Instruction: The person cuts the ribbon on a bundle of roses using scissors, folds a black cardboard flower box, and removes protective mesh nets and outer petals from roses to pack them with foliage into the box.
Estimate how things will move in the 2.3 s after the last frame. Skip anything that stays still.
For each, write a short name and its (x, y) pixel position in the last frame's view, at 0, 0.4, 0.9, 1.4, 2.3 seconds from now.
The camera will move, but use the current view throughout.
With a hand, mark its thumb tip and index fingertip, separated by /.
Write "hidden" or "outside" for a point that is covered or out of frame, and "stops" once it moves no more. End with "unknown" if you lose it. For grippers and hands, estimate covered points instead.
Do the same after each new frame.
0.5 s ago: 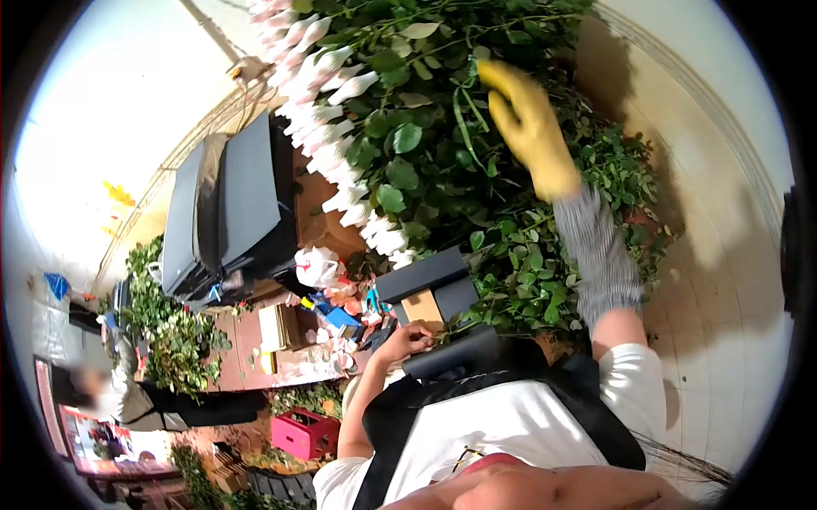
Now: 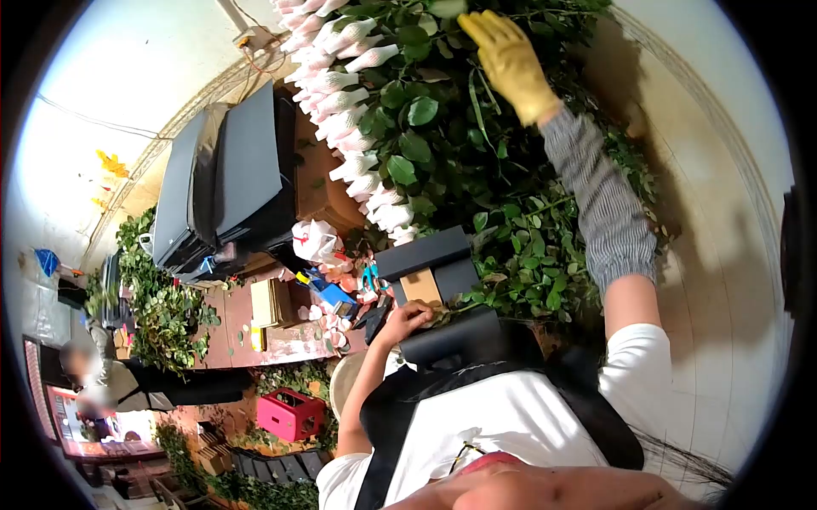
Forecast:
pink rose with white mesh net and leafy stem: hidden (424, 168) (474, 293) (483, 290) (483, 290)
left hand: (429, 316)/(429, 315) (429, 323)/(430, 310) (408, 286)/(420, 291) (429, 311)/(425, 293) (424, 309)/(420, 291)
right hand: (478, 46)/(464, 22) (466, 131)/(446, 129) (503, 295)/(497, 292) outside (482, 201)/(450, 198)

